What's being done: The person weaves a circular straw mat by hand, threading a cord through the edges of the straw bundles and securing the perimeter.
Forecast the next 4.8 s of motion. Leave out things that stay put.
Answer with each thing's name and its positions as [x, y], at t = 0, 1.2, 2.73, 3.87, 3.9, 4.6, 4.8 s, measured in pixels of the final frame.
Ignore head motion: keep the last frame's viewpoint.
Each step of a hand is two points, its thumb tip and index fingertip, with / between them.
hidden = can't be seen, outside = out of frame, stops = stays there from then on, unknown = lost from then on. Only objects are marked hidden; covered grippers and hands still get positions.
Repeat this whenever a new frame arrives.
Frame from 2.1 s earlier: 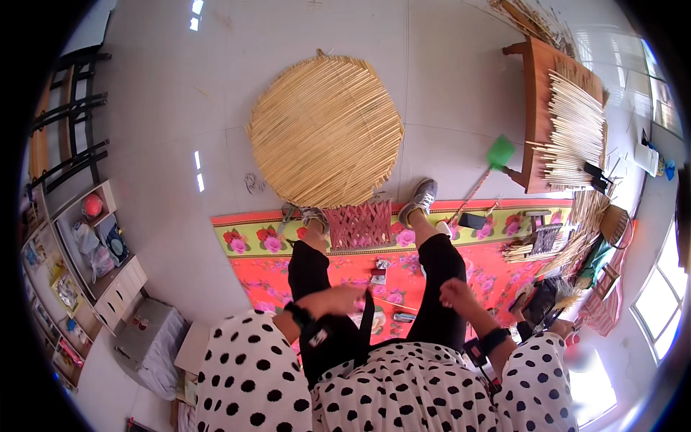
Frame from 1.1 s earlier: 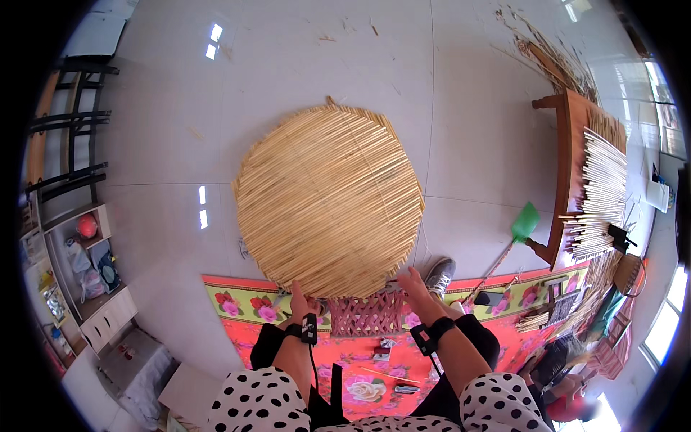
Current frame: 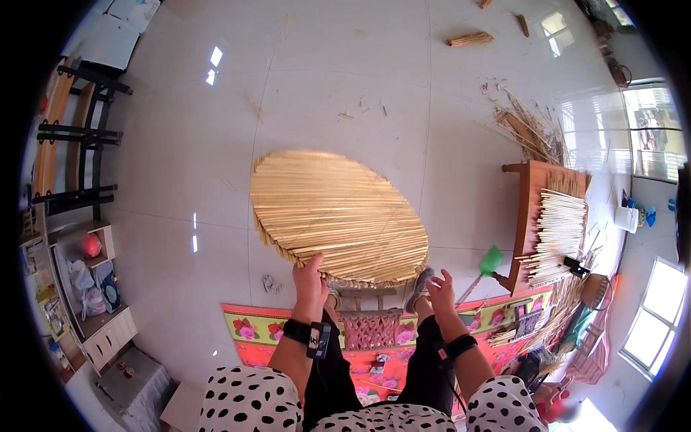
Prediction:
round straw mat: [338, 218] [367, 126] [378, 208] [370, 215] [371, 215] [409, 220] [416, 226]
left hand: [321, 255]/[316, 247] [308, 221]/[301, 198] [310, 322]/[303, 296] [344, 303]/[339, 284] [345, 302]/[340, 283] [357, 312]/[365, 305] [349, 310]/[353, 298]
right hand: [425, 283]/[440, 271] [452, 211]/[443, 193] [455, 317]/[449, 294] [409, 303]/[407, 285] [409, 302]/[408, 284] [424, 294]/[426, 284] [434, 301]/[434, 291]

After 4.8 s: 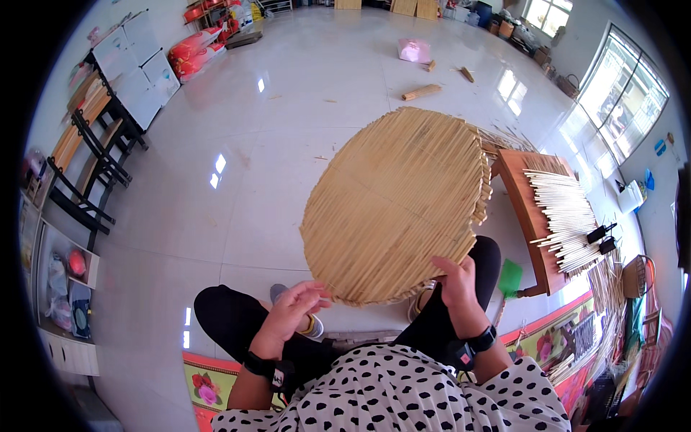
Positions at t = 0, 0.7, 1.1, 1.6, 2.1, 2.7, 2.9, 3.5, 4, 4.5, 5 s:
round straw mat: [393, 205] [369, 219] [380, 159] [390, 155] [383, 173] [382, 201] [388, 202] [393, 213] [380, 216] [334, 202] [327, 199]
thin white cord: [417, 197] [417, 197] [417, 197] [335, 114] [318, 141] [200, 229] [202, 275] [245, 259] hidden hidden hidden
left hand: [315, 295]/[323, 286] [256, 235]/[249, 222] [222, 186]/[227, 189] [219, 174]/[247, 183] [189, 167]/[195, 166] [117, 236]/[122, 230] [91, 265]/[95, 261] [135, 232]/[145, 216] [298, 228]/[314, 227] [338, 239]/[323, 201] [290, 230]/[289, 209]
right hand: [435, 259]/[432, 248] [456, 224]/[453, 213] [527, 184]/[530, 167] [578, 186]/[574, 168] [556, 174]/[547, 160] [452, 176]/[451, 173] [447, 179]/[447, 178] [444, 169]/[443, 169] [417, 162]/[418, 163] [334, 173]/[343, 162] [335, 270]/[334, 268]

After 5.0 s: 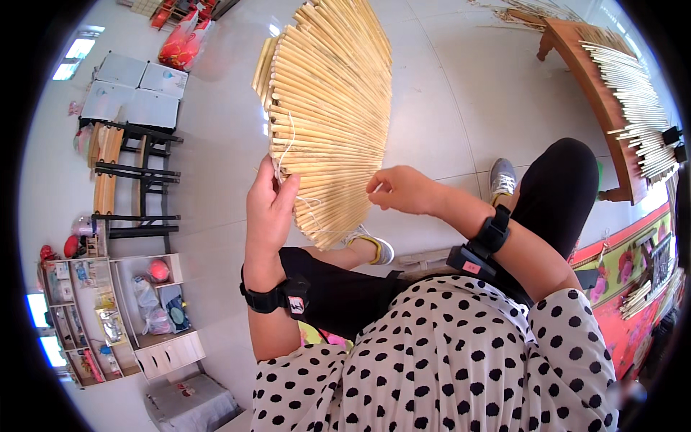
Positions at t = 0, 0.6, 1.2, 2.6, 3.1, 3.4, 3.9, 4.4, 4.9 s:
round straw mat: [329, 121] [331, 113] [337, 105] [321, 135] [318, 140] [316, 143] [314, 145] [316, 142] [329, 123]
left hand: [295, 173]/[289, 150] [307, 179]/[301, 160] [323, 203]/[304, 166] [285, 205]/[290, 194] [290, 212]/[290, 195] [292, 209]/[290, 189] [251, 195]/[288, 177] [282, 179]/[284, 168] [282, 163]/[282, 150]
right hand: [372, 198]/[374, 194] [361, 235]/[348, 184] [354, 249]/[338, 188] [342, 275]/[309, 215] [348, 277]/[315, 217] [350, 277]/[317, 215] [346, 279]/[316, 217] [348, 282]/[315, 219] [345, 221]/[330, 178]

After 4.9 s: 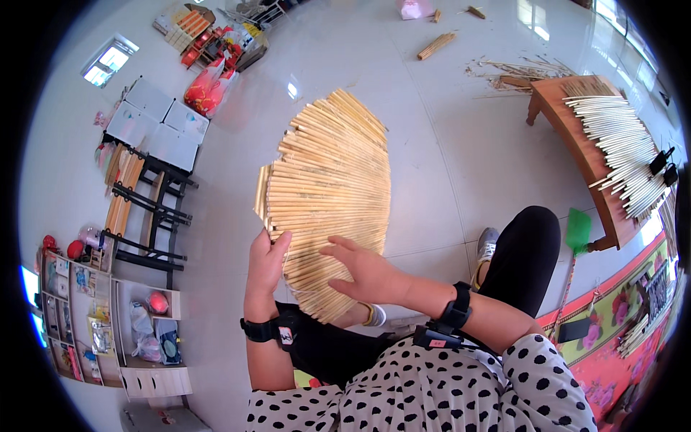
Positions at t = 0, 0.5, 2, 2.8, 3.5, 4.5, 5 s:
round straw mat: [327, 203] [334, 193] [339, 209] [330, 221] [355, 209] [333, 189] [334, 211]
left hand: [287, 232]/[289, 221] [271, 234]/[271, 221] [320, 228]/[305, 210] [354, 224]/[340, 211] [298, 388]/[292, 389] [390, 394]/[369, 398] [384, 396]/[366, 398]
right hand: [334, 284]/[324, 249] [375, 193]/[379, 154] [359, 180]/[364, 161] [348, 193]/[355, 170] [360, 144]/[364, 120] [318, 131]/[315, 105] [358, 180]/[356, 147]

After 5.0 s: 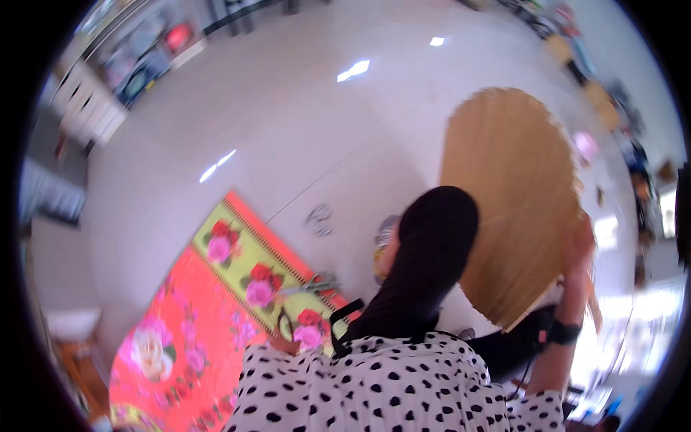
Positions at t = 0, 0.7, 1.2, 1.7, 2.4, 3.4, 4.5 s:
round straw mat: [513, 200] [533, 150] [494, 291] [503, 238] [506, 208] [514, 211] [524, 216]
small dark red case: hidden hidden [338, 422] [338, 422] [338, 422] [337, 418] [390, 402]
small silvery-white packet: hidden hidden [336, 424] [336, 424] [336, 424] [335, 420] [394, 402]
left hand: [295, 333]/[275, 320] [448, 126]/[446, 64] [550, 172]/[570, 170] [558, 179]/[561, 170] [583, 167]/[571, 150] [589, 187]/[581, 172] [572, 167]/[579, 166]
right hand: [566, 223]/[579, 209] [549, 218]/[553, 208] [532, 220]/[538, 218] [549, 344]/[562, 340] [352, 390]/[353, 402] [333, 398]/[322, 411] [373, 398]/[372, 403]

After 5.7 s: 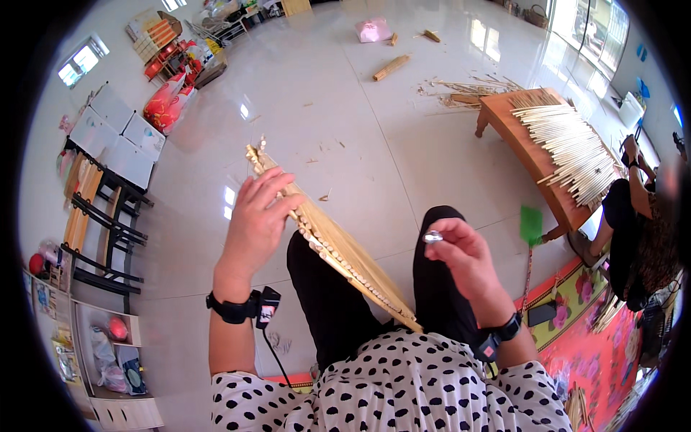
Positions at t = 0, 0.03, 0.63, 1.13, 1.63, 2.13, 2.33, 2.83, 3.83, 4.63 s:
round straw mat: [335, 243] [337, 237] [380, 197] stops
silver metal thimble ring: [432, 238] [417, 238] [433, 241] [446, 248] [449, 258] [449, 275] [449, 272] hidden hidden [394, 183]
small dark red case: hidden hidden hidden hidden hidden hidden hidden [498, 366] [467, 374] [485, 338]
left hand: [286, 210]/[300, 196] [292, 210]/[305, 197] [383, 258]/[391, 259] [417, 272]/[429, 263] [414, 286]/[424, 284] [420, 313]/[421, 317] [423, 307]/[432, 310] [320, 201]/[316, 199] [346, 129]/[337, 99] [394, 222]/[403, 187]
right hand: [436, 247]/[435, 231] [421, 249]/[420, 231] [436, 252]/[430, 231] [442, 257]/[442, 235] [440, 266]/[449, 246] [447, 279]/[455, 263] [444, 281]/[449, 262] [512, 313]/[512, 311] [460, 377]/[471, 379] [483, 344]/[479, 346]

